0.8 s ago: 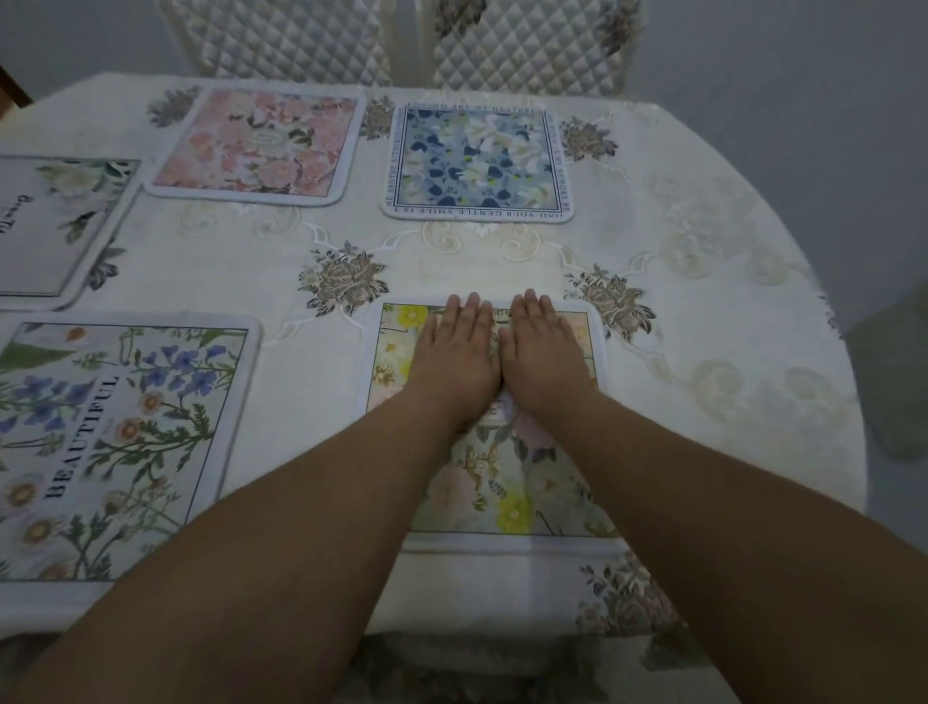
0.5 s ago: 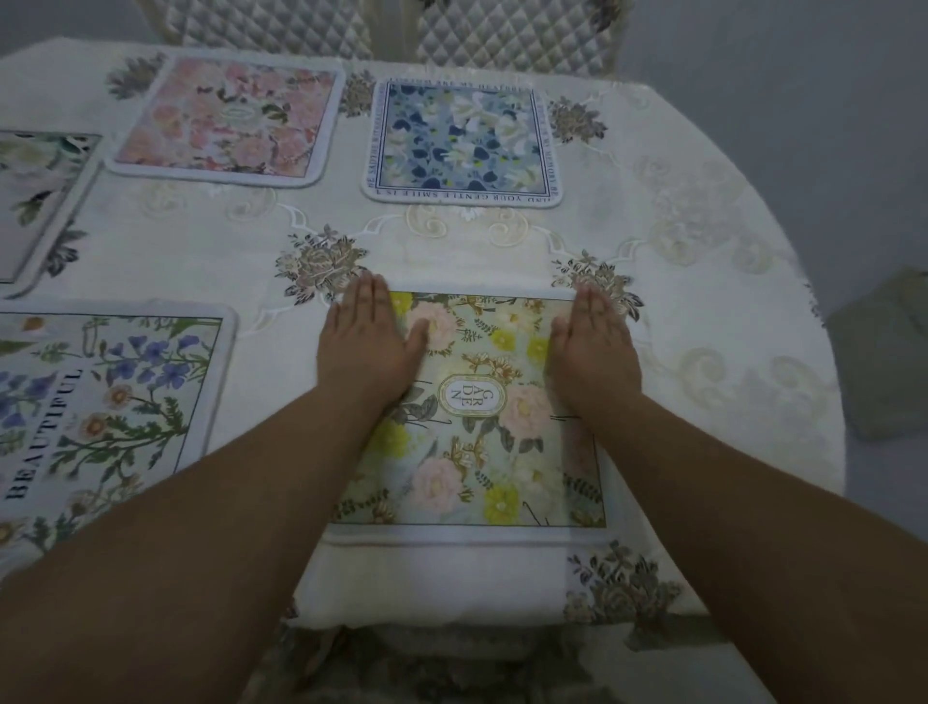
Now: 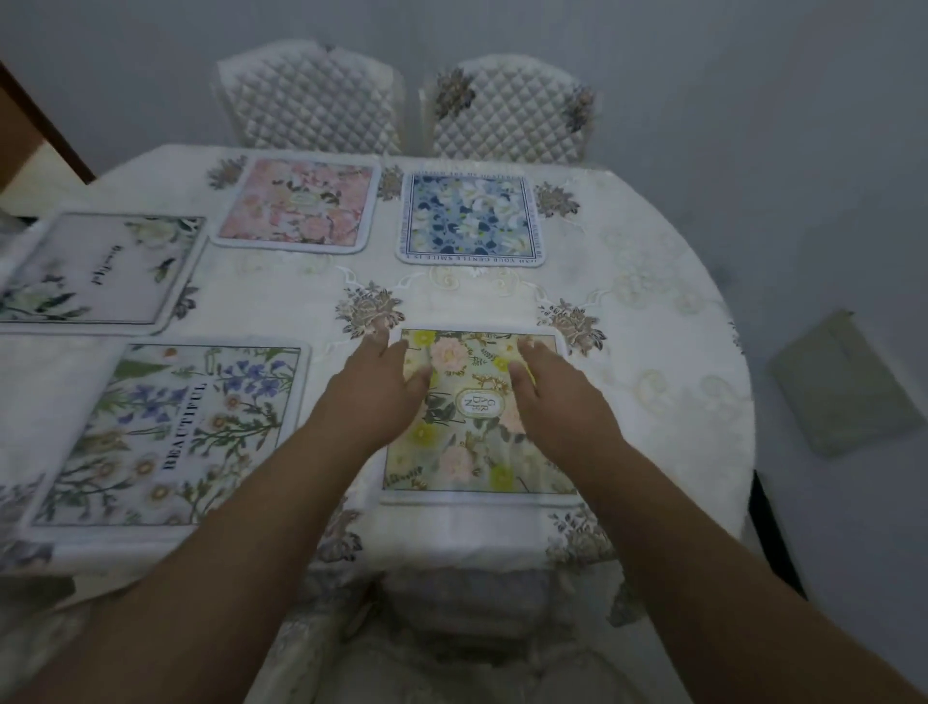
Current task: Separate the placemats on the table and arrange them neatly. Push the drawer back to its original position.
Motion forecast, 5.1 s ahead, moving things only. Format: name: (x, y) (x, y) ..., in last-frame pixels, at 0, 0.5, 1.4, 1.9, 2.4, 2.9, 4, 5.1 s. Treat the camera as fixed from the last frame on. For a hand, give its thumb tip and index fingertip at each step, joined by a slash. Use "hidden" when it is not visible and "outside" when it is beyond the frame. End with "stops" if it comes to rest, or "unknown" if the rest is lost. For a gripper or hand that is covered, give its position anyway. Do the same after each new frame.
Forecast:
left hand: (427, 364)/(397, 334) (160, 642)/(69, 514) unknown
right hand: (513, 364)/(522, 340) (379, 552)/(396, 385) unknown

